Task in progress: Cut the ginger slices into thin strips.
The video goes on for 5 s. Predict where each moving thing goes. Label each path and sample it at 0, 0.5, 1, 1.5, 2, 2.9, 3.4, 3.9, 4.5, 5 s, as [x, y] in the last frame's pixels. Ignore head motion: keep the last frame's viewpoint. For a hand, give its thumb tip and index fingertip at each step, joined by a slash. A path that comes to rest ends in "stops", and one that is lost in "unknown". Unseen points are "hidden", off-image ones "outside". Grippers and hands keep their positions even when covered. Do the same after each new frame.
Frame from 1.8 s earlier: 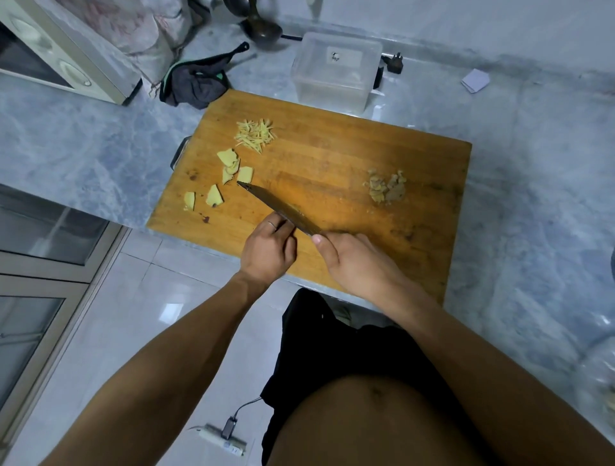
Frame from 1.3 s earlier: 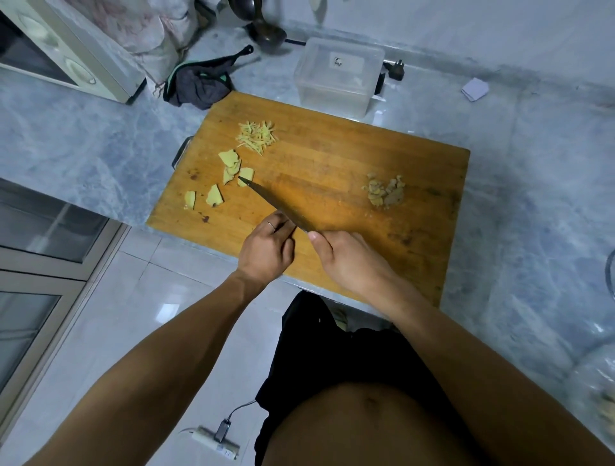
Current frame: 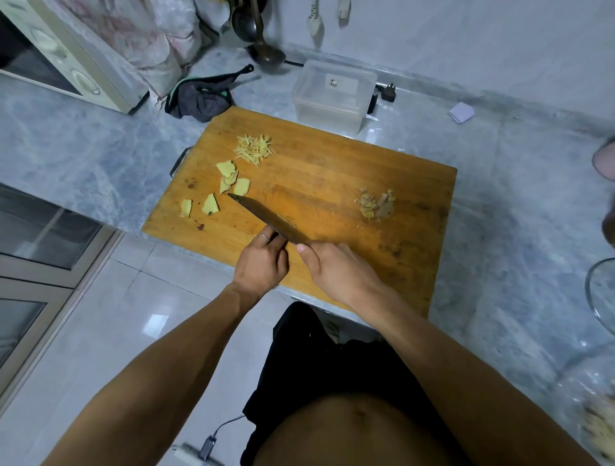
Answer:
kitchen knife: [279, 226] [277, 225] [273, 221] [276, 223] [275, 223] [275, 219] [272, 218] [268, 218] [271, 220] [271, 222]

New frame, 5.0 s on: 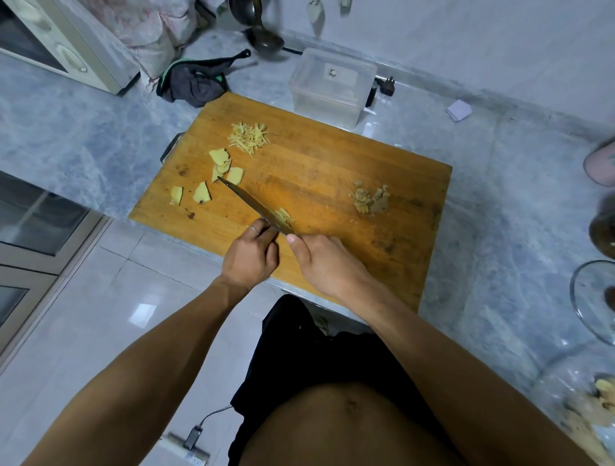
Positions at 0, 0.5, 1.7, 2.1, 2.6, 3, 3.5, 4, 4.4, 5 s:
right hand: [290, 233]/[305, 258] [287, 231]/[298, 259] [293, 224]/[309, 253] [295, 223]/[316, 253] [296, 222]/[318, 251] [300, 220]/[322, 248] [299, 222]/[322, 251] [299, 223]/[319, 253] [299, 226]/[322, 251] [303, 225]/[325, 252]

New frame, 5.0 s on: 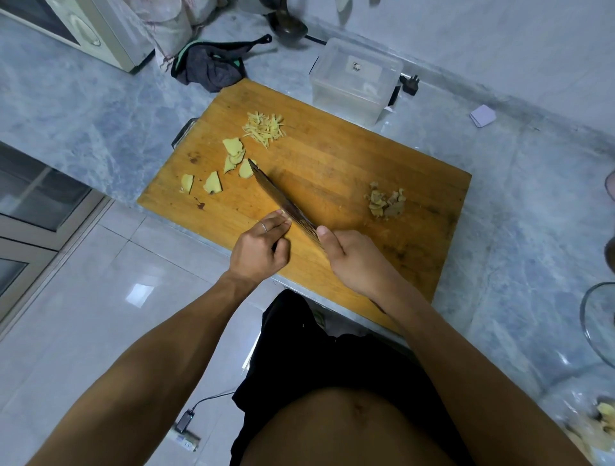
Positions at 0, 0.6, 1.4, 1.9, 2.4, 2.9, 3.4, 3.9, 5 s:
kitchen knife: [290, 208] [292, 209] [288, 208] [289, 210] [287, 213] [286, 210] [294, 216] [321, 201] [341, 236]
left hand: [279, 235]/[288, 224] [279, 235]/[288, 224] [279, 235]/[287, 225] [278, 238]/[286, 226] [278, 237]/[284, 223] [279, 238]/[284, 226] [280, 244]/[286, 230] [263, 213]/[271, 207] [260, 176]/[261, 171]
right hand: [319, 226]/[340, 256] [321, 227]/[340, 260] [315, 230]/[334, 261] [318, 230]/[337, 260] [316, 232]/[328, 263] [313, 229]/[324, 261] [319, 225]/[335, 262] [346, 217]/[364, 248] [356, 262]/[362, 229]

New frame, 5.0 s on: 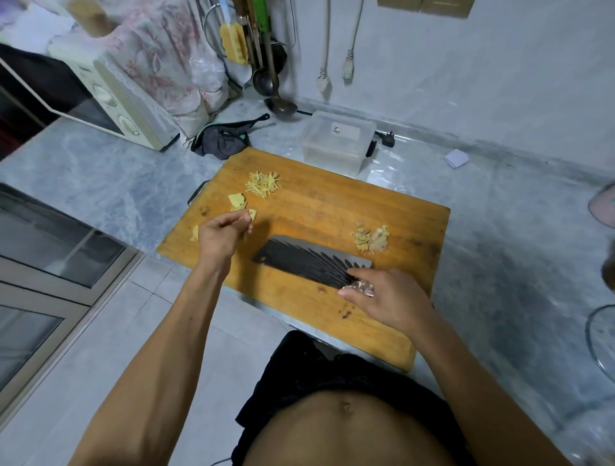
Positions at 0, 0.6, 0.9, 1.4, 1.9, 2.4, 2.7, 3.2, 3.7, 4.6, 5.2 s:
kitchen knife: [322, 266] [318, 225] [316, 228] [315, 208] [305, 170] [287, 188] [264, 192] [258, 195] [271, 191] [278, 198] [285, 203]
ginger slice bunch: hidden [292, 255] [286, 258] [269, 223] [266, 175] hidden hidden hidden hidden hidden hidden
ginger slice: [236, 200] [236, 200] [236, 200] [236, 200] [236, 200] [236, 200] [236, 200] [237, 199] [246, 224] [278, 245] [278, 245]
left hand: [254, 220]/[254, 216] [281, 268]/[295, 244] [276, 261]/[288, 253] [268, 231]/[270, 225] [265, 173]/[267, 172] [233, 191]/[242, 182] [205, 235]/[212, 227] [243, 203]/[236, 189] [242, 219]/[238, 216] [242, 203]/[234, 201] [239, 205]/[231, 195]
right hand: [335, 288]/[343, 260] [340, 248]/[342, 250] [337, 250]/[338, 258] [337, 226]/[336, 242] [326, 183]/[328, 206] [307, 196]/[317, 226] [285, 204]/[300, 234] [273, 206]/[289, 236] [286, 201]/[288, 227] [293, 210]/[297, 239] [298, 215]/[302, 242]

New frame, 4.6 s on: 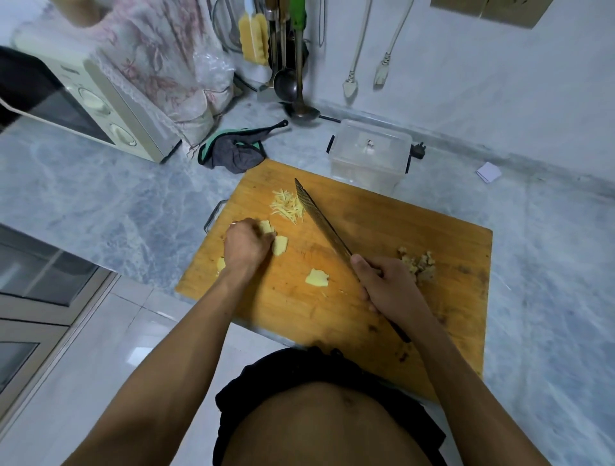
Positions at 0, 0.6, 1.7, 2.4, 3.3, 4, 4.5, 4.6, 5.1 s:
kitchen knife: [333, 237] [341, 242] [337, 244] [337, 243] [362, 261] [376, 279] [365, 284] stops
ginger slice: [317, 278] [317, 278] [317, 278] [317, 278] [317, 278] [317, 279] [329, 282] stops
ginger slice: [265, 227] [262, 226] [257, 229] hidden [316, 271] [313, 275] [326, 278] stops
left hand: [273, 231]/[261, 228] [270, 233]/[258, 220] [252, 235]/[257, 224] [250, 234]/[258, 233] [313, 273]/[312, 270] [312, 279]/[301, 274] [318, 280]/[315, 274] [320, 282]/[317, 277] [322, 294]/[326, 287]
right hand: [355, 254]/[357, 283] [361, 258]/[362, 286] [356, 259]/[356, 287] [357, 258]/[355, 283] [382, 279]/[379, 306] [403, 288]/[418, 317] [393, 296]/[407, 320] [395, 294]/[413, 319] [394, 294]/[418, 319]

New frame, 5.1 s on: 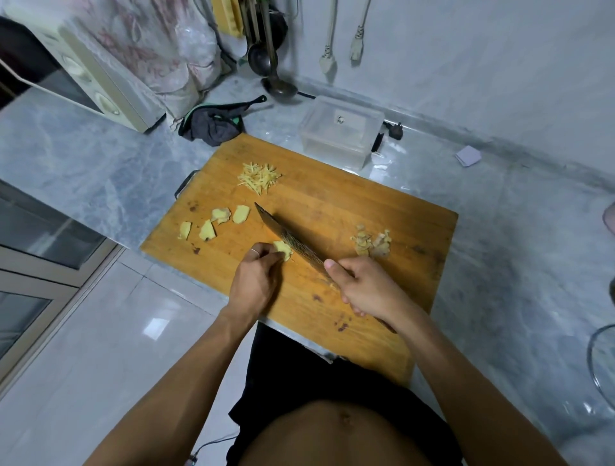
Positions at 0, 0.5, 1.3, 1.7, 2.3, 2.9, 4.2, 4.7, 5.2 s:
kitchen knife: [301, 249] [298, 246] [284, 249] [280, 250] [279, 251] [278, 250] [276, 252] [273, 255] [269, 253]
left hand: [274, 262]/[280, 256] [277, 264]/[284, 254] [281, 268]/[286, 257] [280, 269]/[284, 263] [281, 267]/[286, 266] [281, 274]/[287, 263] [281, 274]/[285, 267] [280, 275]/[284, 274] [280, 277]/[284, 273]
right hand: [325, 261]/[346, 286] [324, 261]/[347, 287] [314, 266]/[319, 284] [309, 269]/[308, 275] [306, 271]/[307, 268] [307, 272]/[308, 269] [304, 272]/[313, 288] [302, 274]/[310, 275] [298, 274]/[302, 266]

